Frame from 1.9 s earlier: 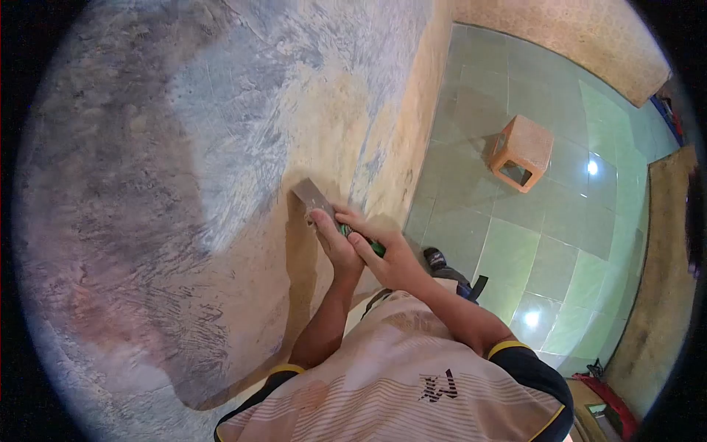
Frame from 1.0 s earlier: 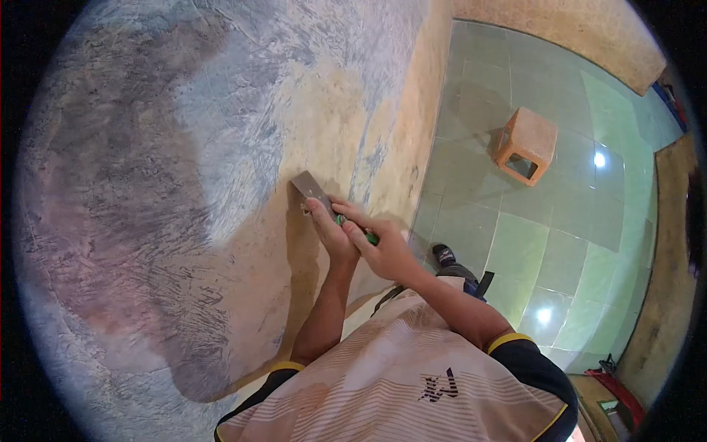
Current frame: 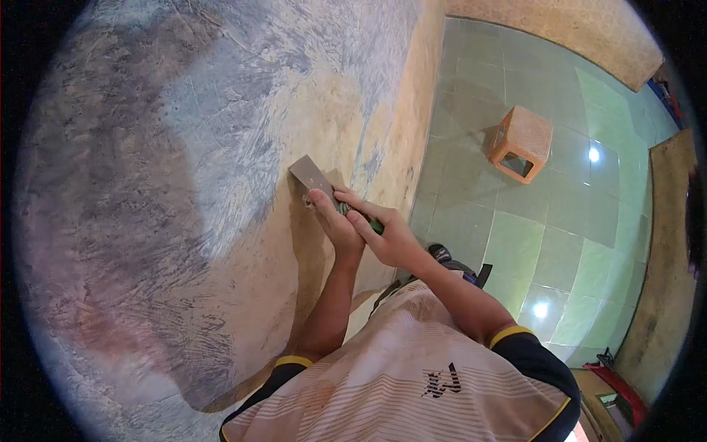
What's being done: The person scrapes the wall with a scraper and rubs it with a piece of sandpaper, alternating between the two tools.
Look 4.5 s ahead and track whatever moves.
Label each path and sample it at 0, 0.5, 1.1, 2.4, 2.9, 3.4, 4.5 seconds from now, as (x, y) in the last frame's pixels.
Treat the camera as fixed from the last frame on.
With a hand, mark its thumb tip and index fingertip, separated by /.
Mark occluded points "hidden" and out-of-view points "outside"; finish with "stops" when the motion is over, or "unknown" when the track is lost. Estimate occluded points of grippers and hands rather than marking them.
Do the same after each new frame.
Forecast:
metal scraper with green and black handle: (336, 200) (339, 192) (343, 189) (347, 216) (344, 227) (352, 241) (338, 221)
folded piece of sandpaper: (308, 203) (315, 199) (320, 195) (321, 220) (316, 230) (323, 240) (316, 221)
left hand: (308, 192)/(332, 187) (315, 185)/(341, 179) (316, 186)/(340, 180) (311, 214)/(340, 205) (308, 228)/(333, 219) (310, 234)/(335, 227) (314, 217)/(349, 218)
right hand: (352, 222)/(340, 200) (360, 210)/(345, 192) (367, 203)/(352, 183) (370, 229)/(356, 209) (364, 242)/(349, 217) (367, 258)/(354, 232) (358, 248)/(346, 219)

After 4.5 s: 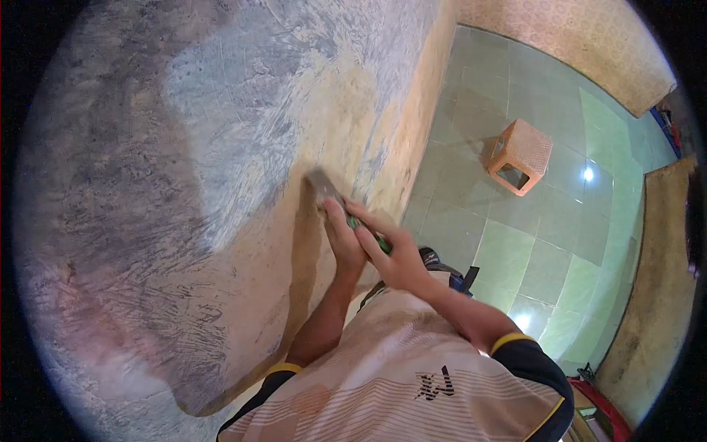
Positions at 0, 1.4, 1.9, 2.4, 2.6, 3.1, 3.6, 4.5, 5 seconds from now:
metal scraper with green and black handle: (347, 212) (361, 174) (345, 162) (365, 155) (360, 155) (362, 136) (354, 121) (341, 138) (352, 177)
folded piece of sandpaper: (324, 210) (337, 178) (327, 175) (353, 161) (341, 164) (344, 145) (335, 132) (321, 149) (336, 187)
left hand: (322, 206)/(356, 211) (332, 171)/(368, 170) (319, 169)/(349, 167) (354, 152)/(382, 169) (340, 151)/(367, 157) (354, 129)/(378, 138) (345, 133)/(366, 139) (331, 150)/(356, 149) (328, 180)/(342, 163)
right hand: (365, 240)/(355, 211) (382, 188)/(370, 168) (351, 178)/(346, 151) (383, 169)/(372, 151) (377, 169)/(368, 151) (378, 153)/(368, 135) (370, 137)/(359, 120) (359, 157)/(349, 135) (369, 191)/(359, 166)

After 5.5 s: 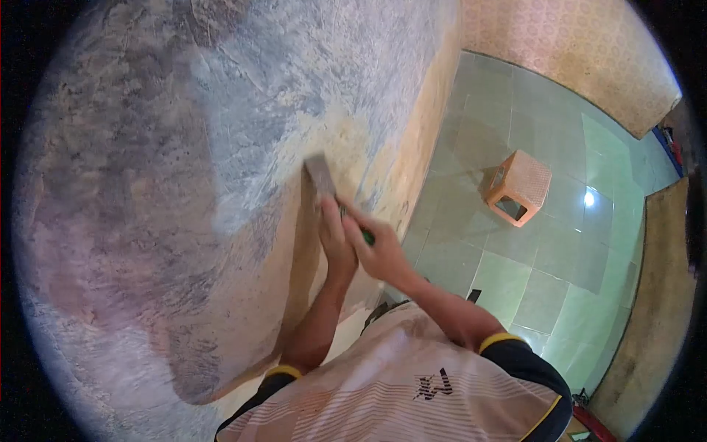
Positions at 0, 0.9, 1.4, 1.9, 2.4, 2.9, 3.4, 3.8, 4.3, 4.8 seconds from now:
metal scraper with green and black handle: (335, 202) (349, 246) (359, 316) (369, 335) (418, 312) (474, 279) (463, 257) (410, 268) (470, 222) (484, 236)
folded piece of sandpaper: (319, 208) (330, 249) (344, 313) (383, 346) (443, 317) (503, 258) (473, 224) (403, 215) (321, 256) (324, 210)
left hand: (323, 206)/(348, 210) (336, 245)/(360, 247) (360, 303)/(369, 317) (365, 327)/(389, 339) (432, 309)/(431, 303) (491, 269)/(489, 268) (478, 240)/(475, 237) (409, 244)/(413, 246) (455, 221)/(465, 216) (470, 241)/(477, 232)
right hand: (348, 230)/(341, 206) (366, 265)/(354, 244) (375, 329)/(375, 304) (378, 359)/(382, 341) (434, 327)/(438, 311) (502, 268)/(504, 261) (473, 228)/(473, 221) (398, 212)/(403, 210) (329, 230)/(317, 250) (335, 173)/(321, 211)

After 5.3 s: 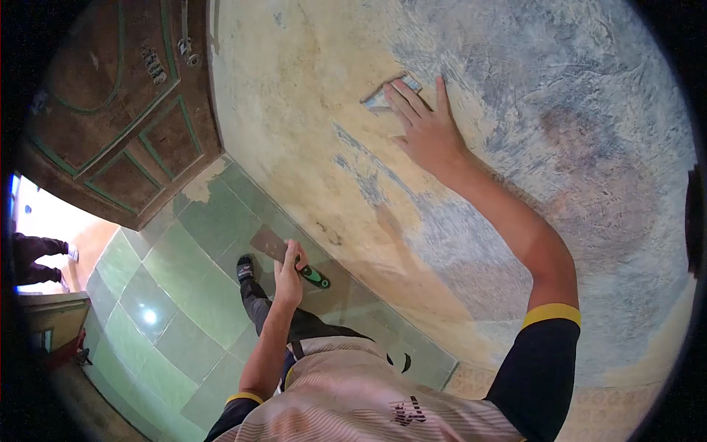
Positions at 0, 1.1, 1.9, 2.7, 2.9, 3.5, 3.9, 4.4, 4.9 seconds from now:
metal scraper with green and black handle: (292, 259) (260, 246) (259, 165) (252, 183) (274, 214) (317, 27) (328, 31) (328, 24) (332, 21)
folded piece of sandpaper: (391, 94) (414, 76) (421, 21) (583, 45) (536, 64) (581, 102) (580, 108) stops
left hand: (293, 242)/(298, 252) (259, 234)/(264, 234) (261, 147)/(264, 151) (260, 166)/(260, 175) (280, 189)/(287, 210) (310, 32)/(315, 43) (332, 38)/(326, 56) (338, 25)/(329, 46) (344, 39)/(338, 6)
right hand: (403, 144)/(393, 99) (429, 118)/(424, 78) (394, 64)/(422, 24) (516, 61)/(557, 44) (486, 88)/(525, 70) (524, 112)/(569, 110) (516, 109)/(568, 112) (511, 104)/(573, 115) (507, 105)/(570, 117)

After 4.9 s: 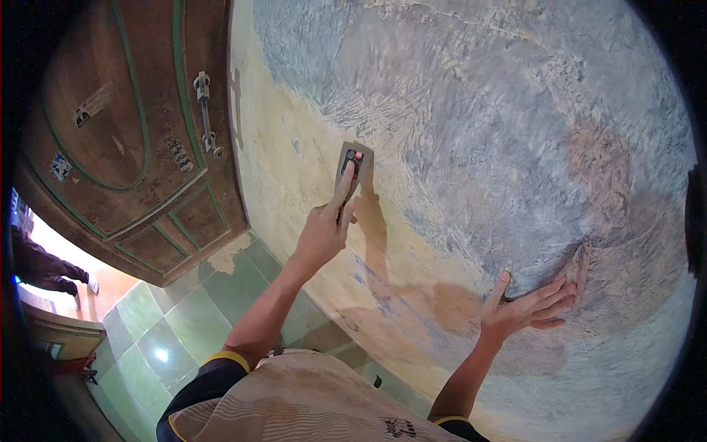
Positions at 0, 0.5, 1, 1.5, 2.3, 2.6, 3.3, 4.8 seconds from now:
metal scraper with green and black handle: (346, 185) (344, 183) (341, 192) (343, 193) (343, 192) (349, 170) (344, 174) (375, 159)
left hand: (358, 205)/(351, 165) (355, 204)/(351, 165) (354, 210)/(352, 174) (350, 209)/(348, 175) (347, 210)/(352, 177) (351, 194)/(359, 162) (341, 197)/(353, 168) (377, 184)/(382, 137)

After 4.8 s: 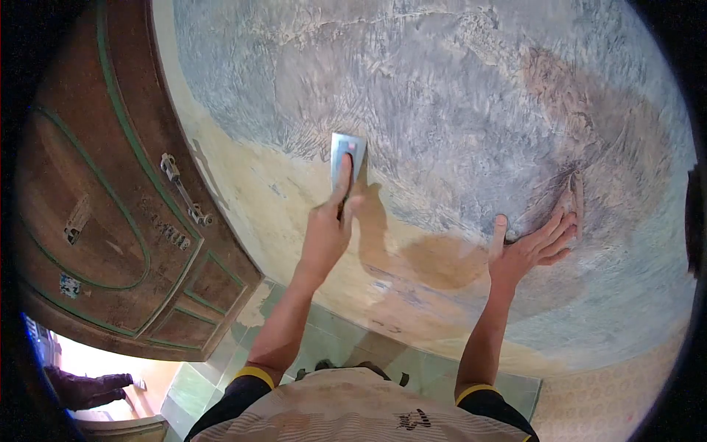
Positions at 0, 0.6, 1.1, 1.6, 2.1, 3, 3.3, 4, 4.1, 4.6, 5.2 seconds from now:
metal scraper with green and black handle: (345, 177) (353, 189) (344, 97) (356, 165) (325, 102) (342, 112) (350, 101) (338, 114) (336, 96) (342, 109) (342, 109)
left hand: (356, 197)/(342, 156) (363, 206)/(351, 169) (365, 125)/(346, 84) (366, 183)/(356, 143) (341, 123)/(324, 82) (359, 132)/(345, 87) (359, 125)/(348, 83) (346, 130)/(342, 90) (347, 117)/(342, 77) (352, 129)/(346, 88) (350, 129)/(343, 91)

